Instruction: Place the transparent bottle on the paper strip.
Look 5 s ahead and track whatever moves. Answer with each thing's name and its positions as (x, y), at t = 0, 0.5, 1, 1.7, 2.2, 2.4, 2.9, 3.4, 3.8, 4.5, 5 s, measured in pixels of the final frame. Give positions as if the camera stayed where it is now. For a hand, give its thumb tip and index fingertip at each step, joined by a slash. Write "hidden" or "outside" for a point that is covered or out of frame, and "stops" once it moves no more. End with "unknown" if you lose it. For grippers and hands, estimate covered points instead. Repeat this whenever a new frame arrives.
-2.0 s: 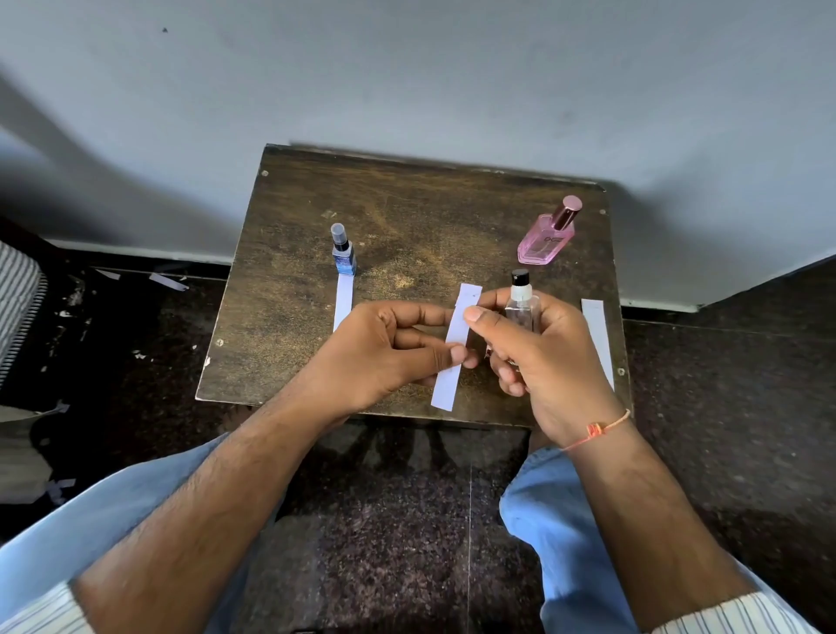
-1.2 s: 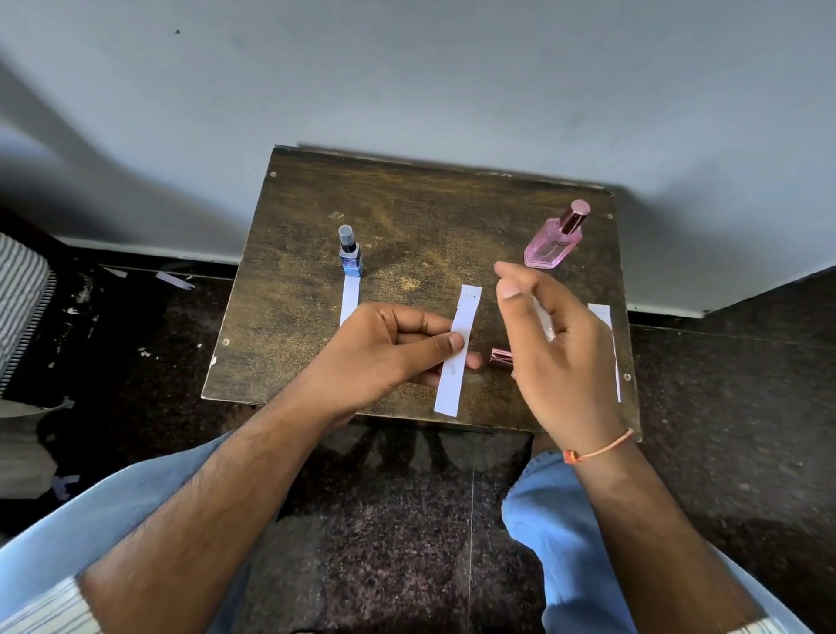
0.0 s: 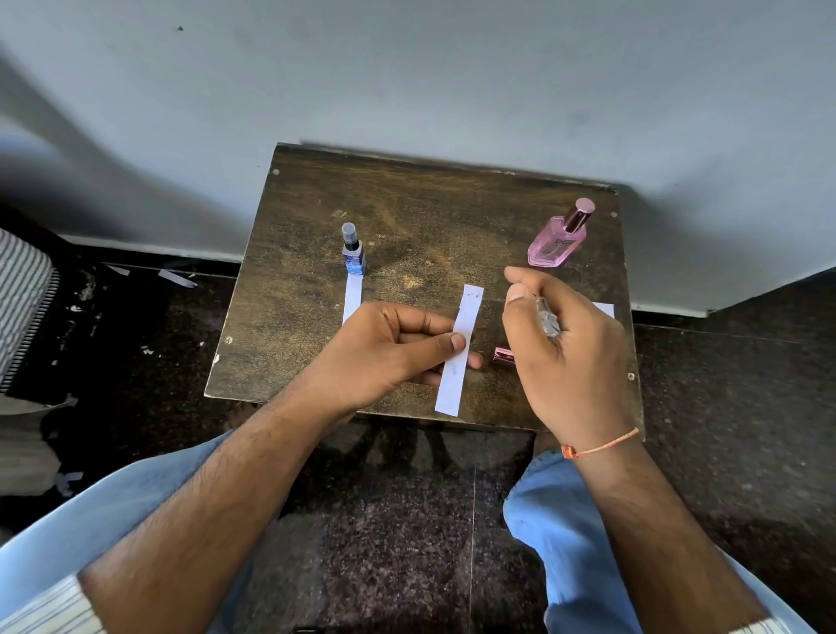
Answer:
transparent perfume bottle: (547, 318) (551, 316) (560, 314) (580, 325) (594, 333) (593, 335) (592, 339) (543, 362) (536, 349) (483, 336) (466, 336)
metallic pink cap: (504, 356) (504, 356) (504, 356) (504, 356) (504, 356) (504, 356) (504, 356) (503, 357) (489, 338) (439, 305) (438, 317)
white paper strip: (458, 350) (459, 350) (453, 343) (435, 326) (438, 323) (438, 324) (437, 322) (439, 323) (430, 326) stops
left hand: (454, 343)/(466, 347) (454, 344)/(466, 347) (449, 335)/(455, 335) (435, 310)/(433, 311) (439, 307)/(425, 301) (443, 306)/(427, 299) (445, 303)/(433, 299) (443, 293)/(427, 292) (458, 309)/(459, 292) (421, 313)/(423, 294) (426, 330)/(426, 309)
right hand: (525, 290)/(509, 274) (530, 284)/(509, 276) (535, 282)/(509, 295) (562, 290)/(526, 303) (568, 302)/(539, 315) (568, 302)/(539, 316) (565, 303)/(537, 320) (501, 366)/(516, 339) (488, 351)/(495, 337) (444, 339)/(454, 308) (440, 345)/(444, 295)

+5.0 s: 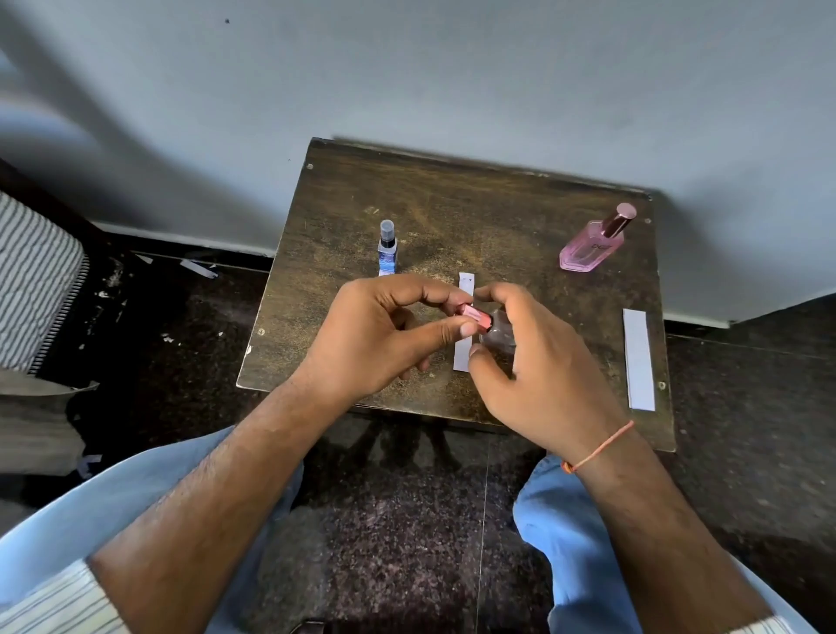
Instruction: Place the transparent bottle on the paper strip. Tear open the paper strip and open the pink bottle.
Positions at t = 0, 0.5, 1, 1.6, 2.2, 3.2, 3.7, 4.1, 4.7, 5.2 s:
transparent perfume bottle: (500, 337) (504, 291) (488, 269) (473, 264) stops
metallic pink cap: (475, 318) (488, 262) (504, 248) (484, 242) stops
pink perfume bottle: (589, 248) (589, 248) (589, 248) (589, 248) (589, 248) (590, 253) (569, 280) (509, 338) (543, 344) (550, 323)
metallic pink cap: (619, 220) (619, 220) (619, 220) (619, 220) (619, 220) (618, 228) (587, 241) (521, 306) (502, 284) (444, 337)
left hand: (464, 330)/(463, 309) (462, 327)/(463, 268) (445, 329)/(445, 325) (428, 336)/(430, 331) (445, 338)/(446, 332) (505, 344)/(506, 343) (487, 325)/(489, 327) (500, 302)/(500, 277) (501, 287)/(496, 283) (448, 350)/(451, 331)
right hand: (474, 346)/(480, 296) (479, 302)/(498, 272) (477, 273)/(494, 251) (461, 269)/(476, 241) (485, 300)/(509, 245) (585, 261)/(614, 218) (582, 278)/(585, 260) (528, 339)/(523, 312) (557, 344)/(552, 320) (562, 326)/(560, 299)

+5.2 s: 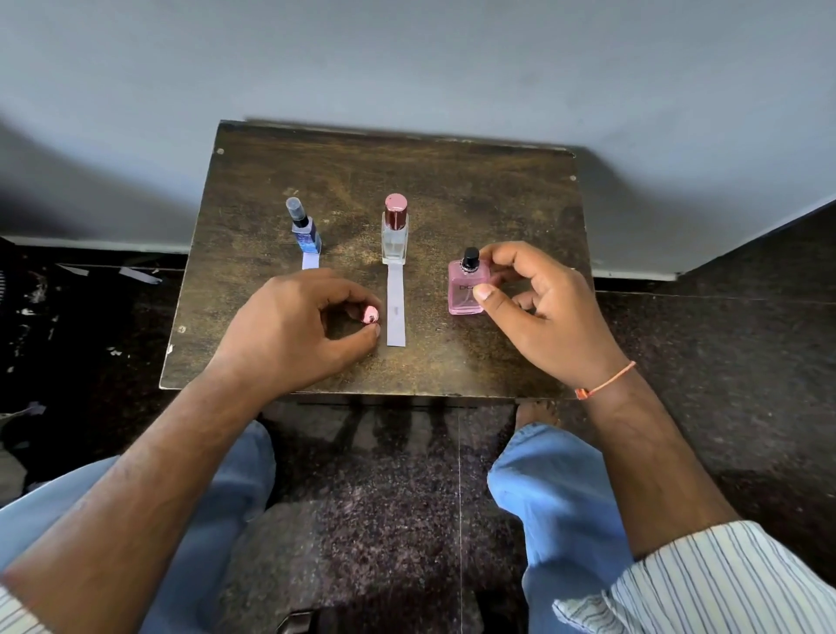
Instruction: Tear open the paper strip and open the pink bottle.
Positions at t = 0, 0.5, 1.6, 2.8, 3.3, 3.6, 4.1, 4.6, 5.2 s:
stapled bundle of paper strips: (556, 301) (556, 301) (512, 327) (395, 340) (357, 321) (349, 325) (332, 316) (333, 308) (344, 309)
left hand: (374, 327)/(377, 307) (384, 331)/(372, 288) (445, 344)/(451, 332) (367, 355)/(383, 313) (342, 336)/(355, 317) (331, 343)/(347, 324) (312, 336)/(320, 324) (317, 313)/(315, 322) (317, 305)/(319, 294)
right hand: (484, 290)/(478, 263) (515, 302)/(532, 252) (519, 332)/(516, 298) (384, 320)/(388, 284) (344, 313)/(359, 282) (333, 316)/(347, 276) (330, 329)/(339, 298) (341, 304)/(337, 280) (344, 311)/(329, 284)

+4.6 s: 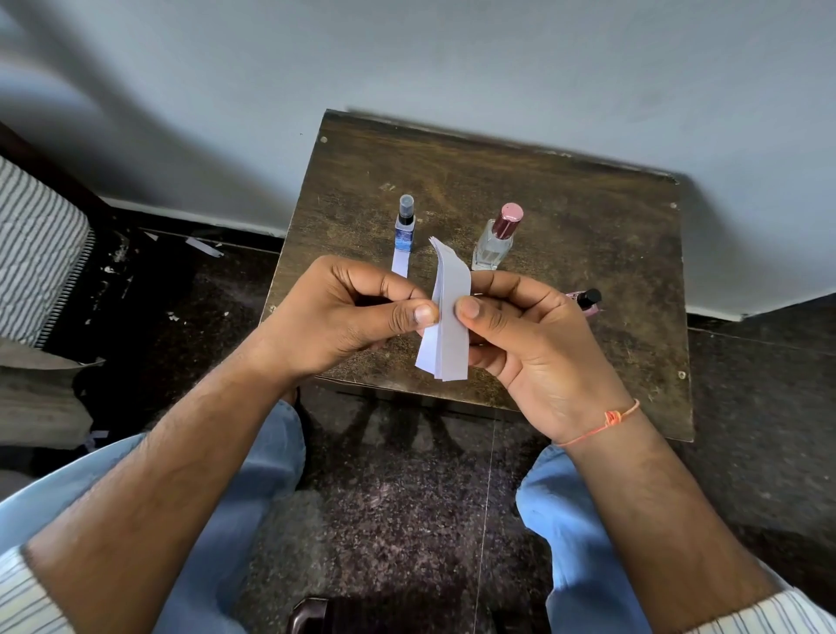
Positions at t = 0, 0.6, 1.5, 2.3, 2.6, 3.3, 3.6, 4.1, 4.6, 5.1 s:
stapled bundle of paper strips: (448, 311) (453, 313) (459, 315) (468, 310) (474, 306) (451, 301) (451, 311) (449, 343) (460, 351) (548, 353)
white paper strip: hidden hidden hidden hidden hidden (415, 324) (415, 319) (417, 327) (425, 335) (439, 306)
left hand: (432, 314)/(436, 323) (426, 305)/(430, 294) (423, 305)/(441, 280) (445, 307)/(450, 276) (442, 297)/(455, 274) (442, 276)/(462, 251) (440, 278)/(448, 265) (447, 291)/(462, 273) (447, 286)/(453, 285) (447, 276)/(442, 259)
right hand: (469, 310)/(460, 284) (466, 317)/(453, 287) (477, 315)/(454, 283) (485, 307)/(463, 282) (495, 306)/(471, 275) (447, 327)/(458, 296) (452, 320)/(452, 303) (458, 326)/(446, 330) (473, 313)/(466, 324) (574, 305)/(548, 308)

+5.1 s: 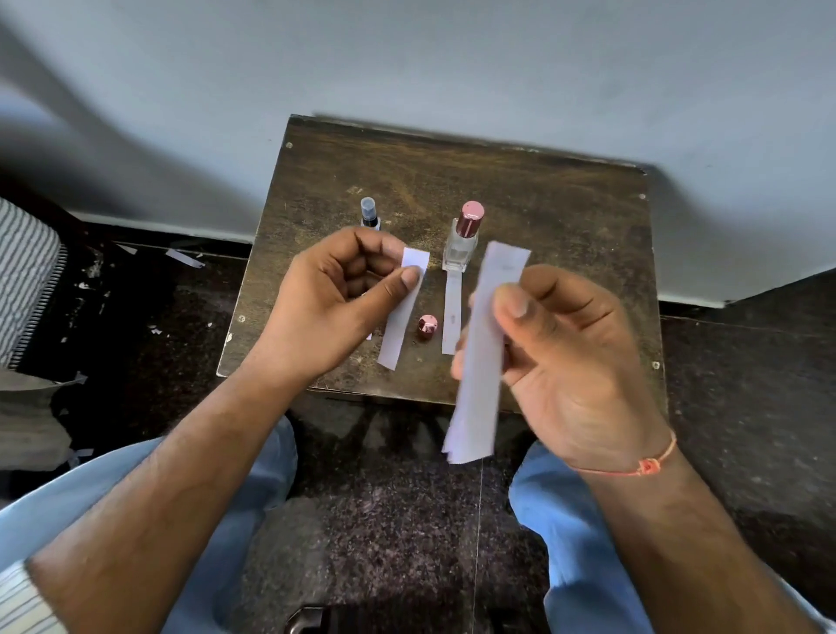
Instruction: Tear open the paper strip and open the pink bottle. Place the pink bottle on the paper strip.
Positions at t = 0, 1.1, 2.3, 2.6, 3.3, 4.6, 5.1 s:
pink perfume bottle: (539, 304) (539, 304) (564, 327) (560, 329) (577, 318) (572, 311) (577, 300)
stapled bundle of paper strips: (485, 353) (696, 308) stops
white paper strip: (404, 309) (476, 323) (471, 331) (482, 333) (486, 332) (496, 302) (514, 297)
left hand: (410, 278)/(403, 261) (490, 319)/(498, 255) (472, 329)/(472, 240) (483, 328)/(482, 244) (492, 328)/(489, 242) (500, 298)/(489, 224) (488, 291)/(474, 225)
right hand: (512, 303)/(494, 307) (628, 300)/(646, 265) (596, 249)/(508, 305) (568, 268)/(524, 264) (549, 284)/(545, 253) (518, 319)/(532, 277) (525, 309)/(547, 269)

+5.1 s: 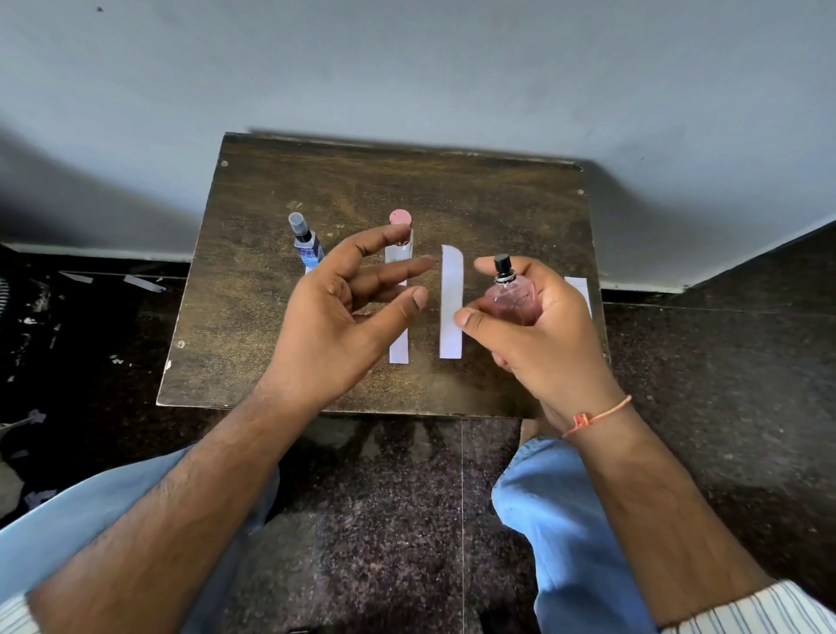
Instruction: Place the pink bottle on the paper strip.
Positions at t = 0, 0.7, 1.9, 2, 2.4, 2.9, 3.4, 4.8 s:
pink perfume bottle: (512, 299) (540, 294) (514, 329) (512, 329) (515, 334) (504, 326) (502, 279) (508, 258)
metallic pink cap: hidden (371, 332) (438, 286) (444, 289) (473, 307) (465, 297) (527, 240) (530, 229)
white paper strip: (451, 302) (494, 311) (501, 279) stops
left hand: (420, 298)/(403, 234) (376, 338)/(372, 281) (434, 302)/(439, 285) (440, 303)/(446, 288) (464, 322)/(471, 303) (460, 322)/(473, 296) (426, 332)/(435, 282) (387, 341)/(405, 299)
right hand: (463, 313)/(481, 271) (499, 317)/(523, 298) (473, 342)/(490, 320) (472, 343)/(488, 324) (479, 345)/(488, 331) (467, 336)/(469, 319) (488, 285)/(505, 252) (520, 264)/(505, 220)

